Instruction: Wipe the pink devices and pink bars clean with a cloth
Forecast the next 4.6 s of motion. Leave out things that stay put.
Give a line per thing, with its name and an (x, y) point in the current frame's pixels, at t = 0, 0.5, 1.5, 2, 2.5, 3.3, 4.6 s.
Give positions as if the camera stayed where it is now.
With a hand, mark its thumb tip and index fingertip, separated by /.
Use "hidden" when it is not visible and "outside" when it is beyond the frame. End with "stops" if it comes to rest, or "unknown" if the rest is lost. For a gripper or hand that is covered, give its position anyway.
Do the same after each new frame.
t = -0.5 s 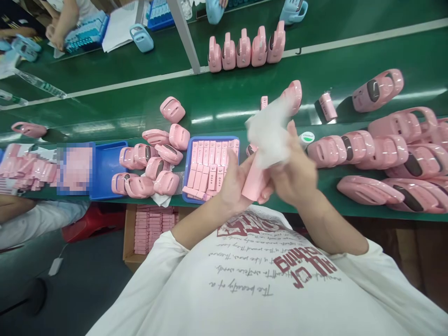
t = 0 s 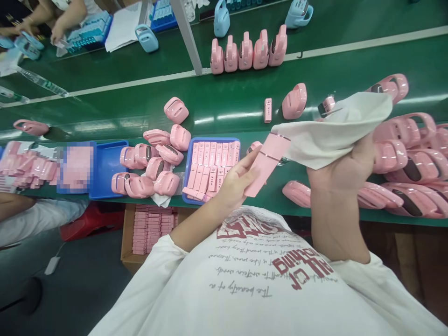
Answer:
white cloth: (333, 131) (246, 183) (249, 144) (227, 125) (232, 141) (245, 157) (298, 144)
pink device with handle: (254, 148) (254, 148) (250, 125) (229, 110) (236, 109) stops
pink device with handle: (176, 110) (176, 110) (176, 110) (176, 100) (161, 84) hidden (231, 195)
pink bar: (267, 163) (253, 152) (214, 116) stops
left hand: (263, 167)/(267, 148) (236, 146)/(254, 145) (216, 121)/(209, 115) (186, 108)/(179, 101) (168, 93)/(177, 91) (212, 160)/(225, 152) (219, 178)/(230, 175)
right hand: (374, 120)/(346, 87) (259, 209)/(241, 197) (248, 130)/(252, 130) (223, 112)/(228, 113) (231, 133)/(234, 125) (244, 170)/(229, 146) (320, 130)/(317, 132)

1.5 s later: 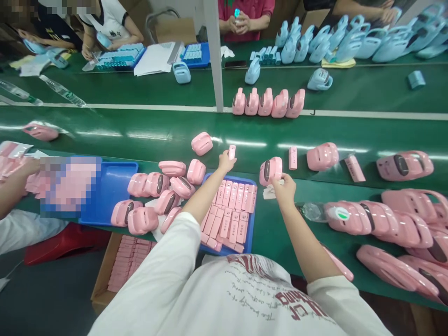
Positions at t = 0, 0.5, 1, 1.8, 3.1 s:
white cloth: (270, 191) (245, 165) (252, 184) (306, 252) (328, 207)
pink device with handle: (271, 171) (248, 149) (254, 149) stops
pink device with handle: (202, 143) (204, 139) (214, 149) hidden (277, 286)
left hand: (235, 159)/(228, 151) (207, 143)/(201, 134) (203, 140)/(212, 138) (302, 290)/(341, 308) (246, 237)/(255, 231)
right hand: (272, 178)/(274, 178) (244, 153)/(247, 153) (253, 178)/(254, 168) (317, 281)/(278, 224) (355, 201)/(348, 200)

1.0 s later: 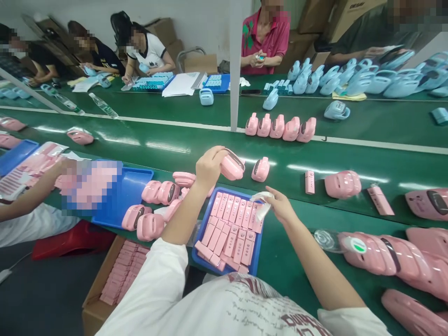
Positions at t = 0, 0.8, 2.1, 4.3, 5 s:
white cloth: (262, 203) (319, 278) (343, 237) (413, 268) (340, 237)
pink device with handle: (232, 165) hidden (276, 298) (276, 283) (302, 288)
clear plastic bottle: (337, 243) (337, 243) (337, 243) (371, 258) (391, 283)
left hand: (220, 155)/(227, 154) (315, 312)/(355, 334) (254, 257)/(263, 253) (256, 268)/(268, 248) (287, 274)/(287, 251)
right hand: (263, 196)/(264, 186) (331, 311)/(290, 246) (373, 234)/(366, 231) outside/(425, 240) (371, 265)/(330, 240)

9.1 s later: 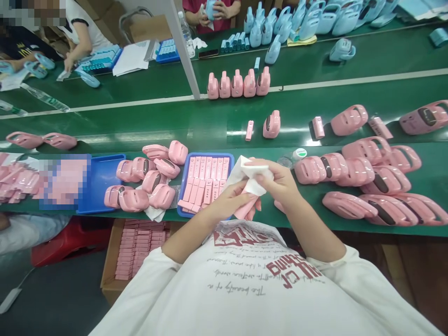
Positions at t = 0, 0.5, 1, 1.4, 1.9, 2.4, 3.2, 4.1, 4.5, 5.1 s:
white cloth: (249, 175) (273, 157) (269, 183) (310, 193) (318, 202) (303, 197) (258, 180) (229, 136) (258, 166) (243, 201)
pink device with handle: (253, 170) (253, 170) (253, 170) (253, 170) (253, 170) (253, 170) (252, 171) (226, 130) (234, 130) (234, 130)
pink bar: (247, 199) (246, 188) (238, 181) (241, 183) (244, 185) (246, 187) (219, 156) (215, 135) stops
pink bar: hidden hidden hidden hidden hidden hidden hidden (220, 181) (216, 172) (241, 246)
left hand: (257, 194)/(258, 195) (236, 171)/(261, 182) (241, 175)/(246, 183) unknown
right hand: (256, 175)/(250, 172) (288, 153)/(270, 153) (286, 182)/(273, 184) (331, 188)/(324, 185) (339, 198)/(330, 196) (331, 194)/(317, 187) (254, 176)/(257, 170) (229, 133)/(232, 128) (260, 155)/(258, 154) (255, 196)/(243, 185)

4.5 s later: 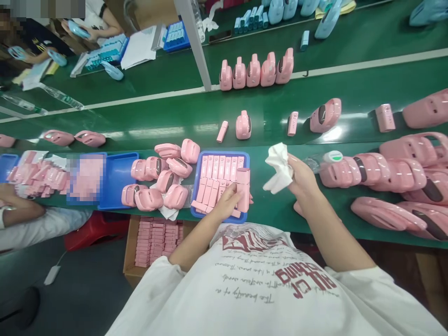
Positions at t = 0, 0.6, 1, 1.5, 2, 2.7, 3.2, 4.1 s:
white cloth: (279, 168) (271, 219) (266, 189) (316, 203) (320, 204) (299, 203) (303, 191) (293, 213)
pink bar: (243, 189) (278, 278) (302, 270) (265, 209) (266, 188) (259, 179) stops
pink bar: hidden hidden hidden hidden hidden (239, 207) (313, 282) (287, 235)
left hand: (245, 191)/(248, 189) (266, 215)/(284, 235) (266, 224)/(287, 238) (259, 210)/(259, 206) (260, 190)/(258, 185) (232, 193)/(230, 183) (262, 215)/(272, 218) (256, 198)/(261, 197)
right hand: (283, 157)/(279, 154) (287, 216)/(270, 199) (282, 184)/(275, 192) (336, 200)/(327, 198) (337, 199)/(328, 193) (309, 199)/(305, 194) (317, 196)/(301, 186) (312, 204)/(295, 202)

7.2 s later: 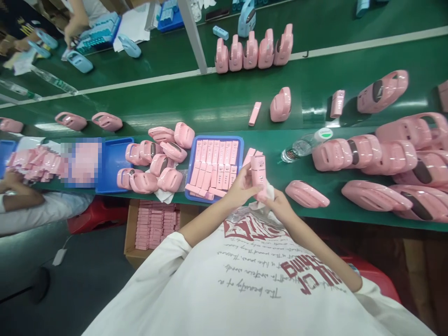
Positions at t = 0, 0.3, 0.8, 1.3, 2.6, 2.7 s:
white cloth: (268, 193) (273, 195) (274, 174) (255, 164) (313, 155) (320, 157)
pink bar: (258, 175) (274, 170) (261, 164) hidden hidden hidden
pink bar: hidden hidden (233, 175) (260, 191) (272, 182) (273, 183)
left hand: (265, 185)/(256, 161) (216, 181)/(212, 174) (235, 176)/(234, 169) (257, 174)/(275, 193) (266, 184)/(279, 186) (269, 190)/(277, 188)
right hand: (259, 195)/(257, 196) (269, 178)/(268, 181) (284, 165)/(275, 165) (280, 160)/(264, 175) (356, 150)/(318, 142) (363, 156)/(332, 147)

